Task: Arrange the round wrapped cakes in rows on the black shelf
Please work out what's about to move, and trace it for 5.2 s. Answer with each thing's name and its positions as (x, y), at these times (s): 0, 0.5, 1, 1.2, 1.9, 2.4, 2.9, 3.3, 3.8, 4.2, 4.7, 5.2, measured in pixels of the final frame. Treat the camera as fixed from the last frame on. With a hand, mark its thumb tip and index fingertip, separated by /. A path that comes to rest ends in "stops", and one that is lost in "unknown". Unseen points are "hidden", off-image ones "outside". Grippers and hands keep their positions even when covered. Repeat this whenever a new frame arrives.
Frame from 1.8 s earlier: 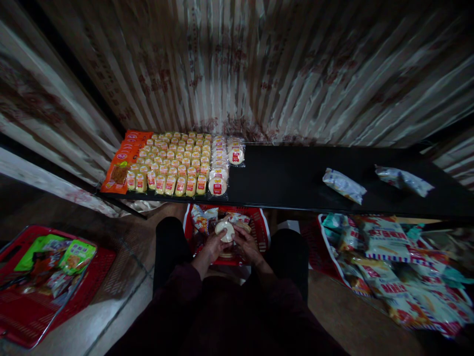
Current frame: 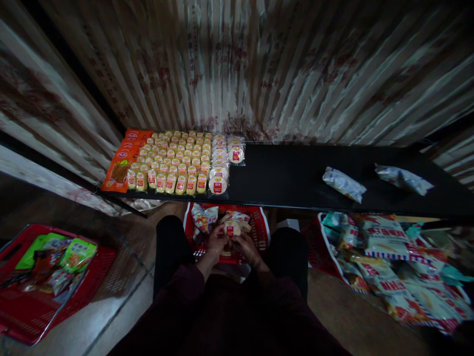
round wrapped cake with red label: (231, 229) (235, 226) (241, 220) (243, 214) (250, 190) (249, 178) (247, 171) (246, 169) (243, 164) (241, 161) stops
left hand: (230, 237)/(225, 227) (231, 232)/(228, 226) (234, 227)/(233, 220) (235, 221)/(234, 215) (236, 200)/(240, 191) (243, 193)/(241, 178) (246, 187)/(243, 174) (247, 185)/(243, 171) (246, 183)/(242, 167) stops
right hand: (233, 234)/(229, 231) (239, 231)/(239, 222) (243, 228)/(244, 219) (249, 221)/(247, 214) (254, 195)/(254, 190) (254, 183)/(253, 179) (253, 177)/(252, 173) (252, 174)/(252, 169) (250, 169)/(248, 164) (248, 167)/(246, 162) (247, 166)/(245, 160) (245, 163)/(245, 158)

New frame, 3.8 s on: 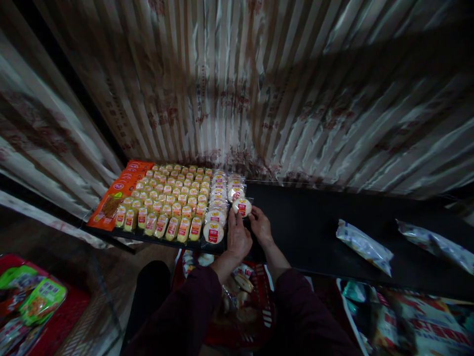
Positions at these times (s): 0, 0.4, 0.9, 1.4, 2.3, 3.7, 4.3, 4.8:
right hand: (249, 214)/(248, 207) (247, 211)/(245, 204) (246, 209)/(244, 202) (244, 205)/(244, 199) (247, 209)/(250, 204) (166, 232)/(169, 217) (165, 232)/(168, 216) (168, 235)/(172, 218)

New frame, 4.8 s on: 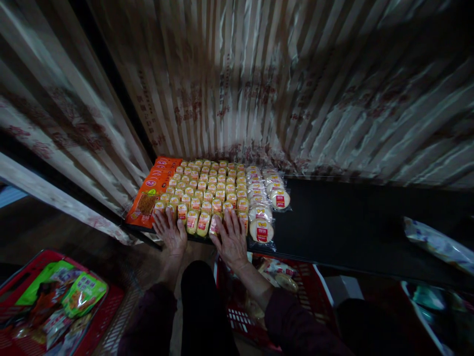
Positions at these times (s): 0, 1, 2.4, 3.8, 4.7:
left hand: (179, 221)/(167, 209) (222, 233)/(221, 216) (254, 238)/(253, 220) (261, 240)/(259, 221) (289, 227)/(287, 207)
right hand: (213, 236)/(216, 217) (234, 238)/(237, 221) (267, 236)/(266, 218) (268, 235)/(268, 217) (295, 205)/(296, 195)

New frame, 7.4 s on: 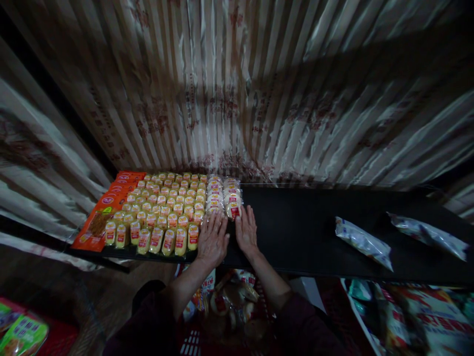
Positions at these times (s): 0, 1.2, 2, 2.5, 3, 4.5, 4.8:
round wrapped cake with red label: hidden hidden (227, 289) (224, 290) (237, 299) (238, 284) (239, 284)
left hand: (227, 236)/(227, 218) (215, 315)/(215, 290) (228, 286)/(226, 278) (223, 293)/(220, 290) (232, 313)/(229, 304) (228, 280)/(228, 274) (228, 277)/(228, 270)
right hand: (237, 219)/(238, 207) (230, 308)/(225, 295) unknown

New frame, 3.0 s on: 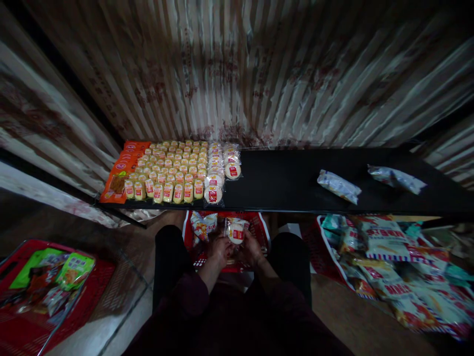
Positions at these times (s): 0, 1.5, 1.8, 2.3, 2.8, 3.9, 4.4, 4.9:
round wrapped cake with red label: (236, 231) (236, 217) (237, 217) (236, 214) (237, 214) (234, 217) (237, 214) (247, 207)
left hand: (232, 240)/(230, 235) (228, 215)/(229, 211) (229, 214)/(229, 210) (227, 215)/(224, 210) (231, 212)/(235, 212) (229, 211)/(234, 208) (232, 208)/(238, 207) (241, 216)/(243, 206)

